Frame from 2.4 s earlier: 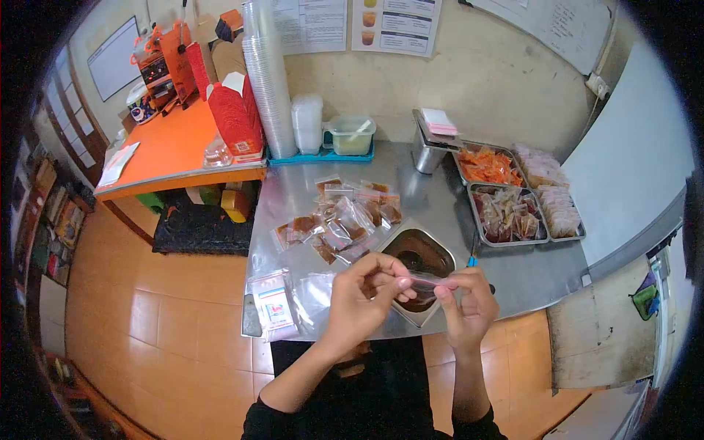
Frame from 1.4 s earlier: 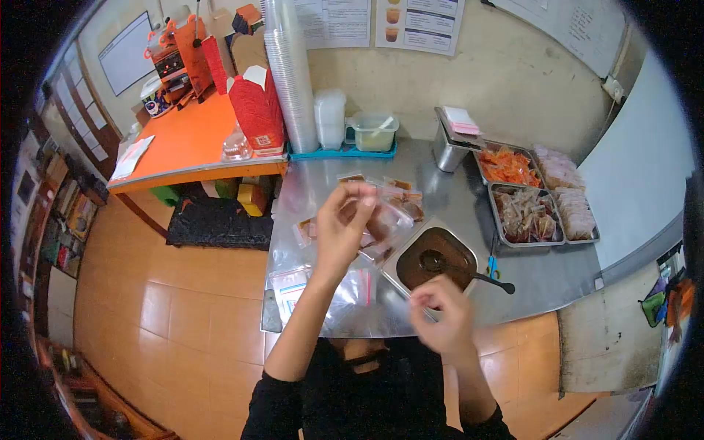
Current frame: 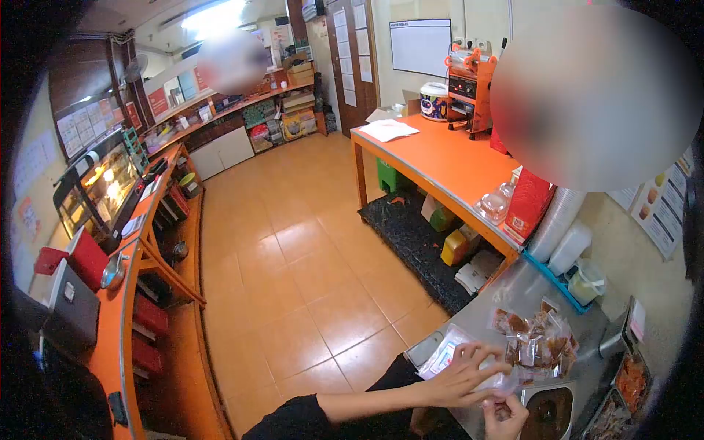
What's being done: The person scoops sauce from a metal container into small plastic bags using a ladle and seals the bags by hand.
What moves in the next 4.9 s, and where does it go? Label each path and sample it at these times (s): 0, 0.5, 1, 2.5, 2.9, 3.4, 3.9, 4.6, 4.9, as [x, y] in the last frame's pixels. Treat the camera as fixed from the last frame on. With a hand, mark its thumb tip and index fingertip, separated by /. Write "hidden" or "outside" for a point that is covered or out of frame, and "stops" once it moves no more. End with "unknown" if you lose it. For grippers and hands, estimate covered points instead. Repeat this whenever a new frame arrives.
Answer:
black ladle: [549, 423] [549, 423] [549, 423] [555, 426] outside [552, 434] outside hidden hidden
small clear zip bag: [498, 387] [499, 393] [499, 404] [501, 401] [505, 396] [540, 375] [572, 386] [578, 418] [580, 419]
left hand: [498, 389]/[502, 372] [491, 389]/[476, 389] [490, 413]/[484, 404] [503, 420]/[515, 392] [508, 412]/[518, 386] [543, 392]/[552, 361] [573, 401]/[588, 371] [578, 432]/[601, 394] [579, 433]/[603, 395]
right hand: [486, 401]/[489, 398] [519, 400]/[517, 405] [506, 406]/[506, 409] outside outside outside outside unknown

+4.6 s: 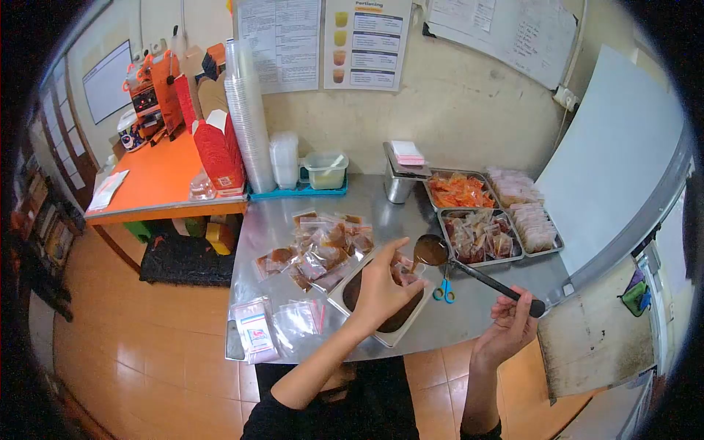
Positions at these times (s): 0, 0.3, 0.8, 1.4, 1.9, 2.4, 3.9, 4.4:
black ladle: [477, 275] [483, 275] [471, 261] hidden hidden hidden [386, 299] [386, 299]
small clear zip bag: [406, 273] [409, 271] [404, 271] [376, 279] [364, 301] [355, 324] hidden hidden
small clear zip bag: hidden hidden hidden hidden hidden hidden [287, 343] [303, 343]
left hand: [424, 280]/[406, 237] [426, 279]/[409, 237] [421, 279]/[403, 239] [390, 288]/[370, 264] [358, 305]/[352, 301] [340, 316]/[343, 314] [285, 332]/[283, 322] [298, 338]/[294, 340]
right hand: [532, 293]/[516, 286] [539, 302]/[526, 289] [528, 286]/[514, 278] [448, 301]/[461, 284] [383, 307]/[386, 300] [354, 315]/[359, 307] [295, 343]/[301, 341] [305, 341]/[312, 338]

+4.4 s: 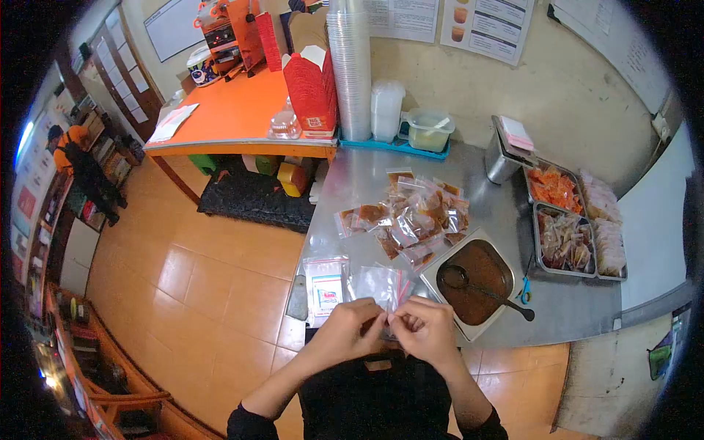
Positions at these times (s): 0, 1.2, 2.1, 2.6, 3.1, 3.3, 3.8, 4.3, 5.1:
black ladle: [486, 293] [482, 291] [489, 296] [517, 291] [562, 278] [568, 285] [552, 313] [504, 297] [482, 303]
small clear zip bag: [387, 322] [405, 310] [408, 275] [469, 226] [497, 258] [504, 264] [508, 266] [480, 263] [464, 312]
left hand: [384, 316]/[376, 317] [418, 320]/[408, 285] [424, 283]/[411, 253] [483, 237]/[473, 198] [508, 265]/[504, 220] [515, 271]/[513, 225] [518, 275]/[516, 228] [492, 271]/[487, 228] [451, 300]/[450, 299]
right hand: [389, 320]/[398, 319] [526, 301]/[524, 303] [532, 312]/[521, 307] [554, 318]/[546, 312] [604, 318]/[593, 304] [609, 327]/[599, 310] [569, 364]/[571, 341] [551, 314]/[547, 303] [471, 305]/[478, 302]

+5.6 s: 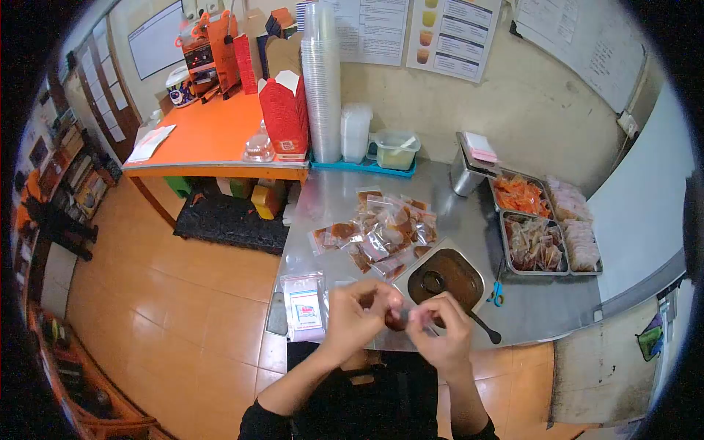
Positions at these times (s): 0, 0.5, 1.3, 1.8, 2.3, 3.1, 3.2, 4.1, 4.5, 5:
black ladle: [462, 308] [462, 308] [462, 308] hidden hidden hidden hidden [469, 301] [465, 315] [489, 293]
small clear zip bag: [400, 316] [346, 233] hidden hidden hidden hidden hidden hidden hidden hidden
small clear zip bag: hidden hidden [345, 313] [356, 301] [356, 307] [364, 332] [357, 324] [388, 307] [376, 301] [395, 275]
left hand: [396, 290]/[398, 295] [357, 238]/[346, 206] [336, 292]/[337, 295] [348, 291]/[334, 275] [346, 297]/[345, 288] [363, 336]/[345, 281] [357, 330]/[331, 274] [399, 318]/[389, 282] [390, 309]/[377, 285] [409, 281]/[397, 254]
right hand: [417, 312]/[425, 310] [345, 301]/[351, 294] [363, 294]/[366, 286] [367, 295]/[373, 293] [364, 311]/[368, 307] [383, 305]/[379, 301] [389, 309]/[386, 303] [482, 308]/[482, 305] [473, 322]/[468, 317] [518, 310]/[509, 305]

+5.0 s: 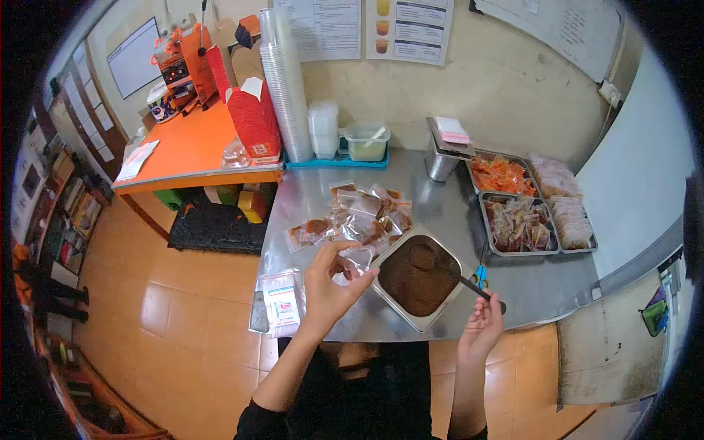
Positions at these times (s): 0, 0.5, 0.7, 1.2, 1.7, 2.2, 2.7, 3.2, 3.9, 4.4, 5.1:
black ladle: [455, 277] [473, 279] [498, 258] [517, 261] [504, 258] [416, 285] stops
small clear zip bag: [354, 264] [394, 236] [415, 243] [439, 252] [436, 255] [412, 258] [409, 284] [383, 299] [300, 229] hidden hidden
left hand: [373, 270]/[358, 243] [416, 245]/[399, 204] [431, 251]/[415, 206] [456, 259]/[439, 206] [454, 264]/[437, 213] [431, 264]/[415, 234] [401, 276]/[399, 271] [377, 284]/[374, 285] [303, 230]/[305, 217] [309, 271]/[311, 272] [298, 286]/[295, 281]
right hand: [499, 294]/[489, 289] [512, 302]/[503, 297] [542, 290]/[533, 281] [566, 303]/[556, 287] [556, 295]/[544, 284] [476, 292]/[488, 274] [427, 277]/[434, 275] [386, 286]/[391, 283] [325, 288]/[332, 283] [290, 299]/[293, 291] [324, 298]/[330, 297]

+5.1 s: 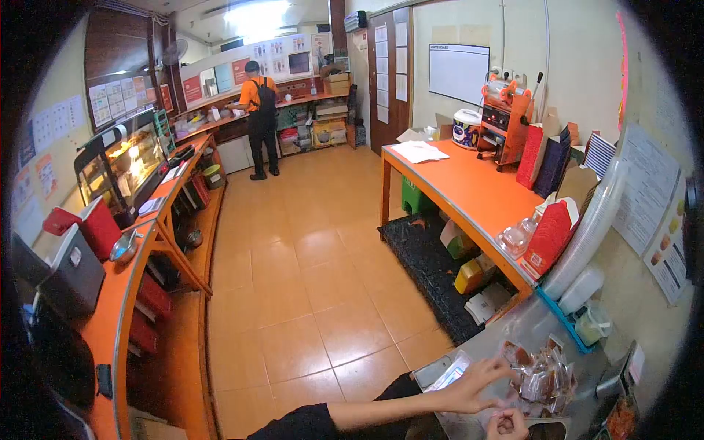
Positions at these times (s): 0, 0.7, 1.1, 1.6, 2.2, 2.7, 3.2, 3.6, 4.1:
small clear zip bag: [506, 396] [506, 412] [506, 414] [511, 425] outside [516, 433] [501, 409] [554, 402] [572, 424]
left hand: [505, 396]/[502, 390] [494, 415]/[485, 415] [499, 422]/[488, 419] [496, 428]/[521, 392] outside outside/[535, 414] [508, 417]/[507, 411] [555, 413]/[568, 384] [570, 436]/[588, 410]
right hand: [496, 413]/[497, 416] [508, 415]/[504, 420] [497, 424]/[498, 426] [523, 421]/[525, 417] outside outside outside unknown

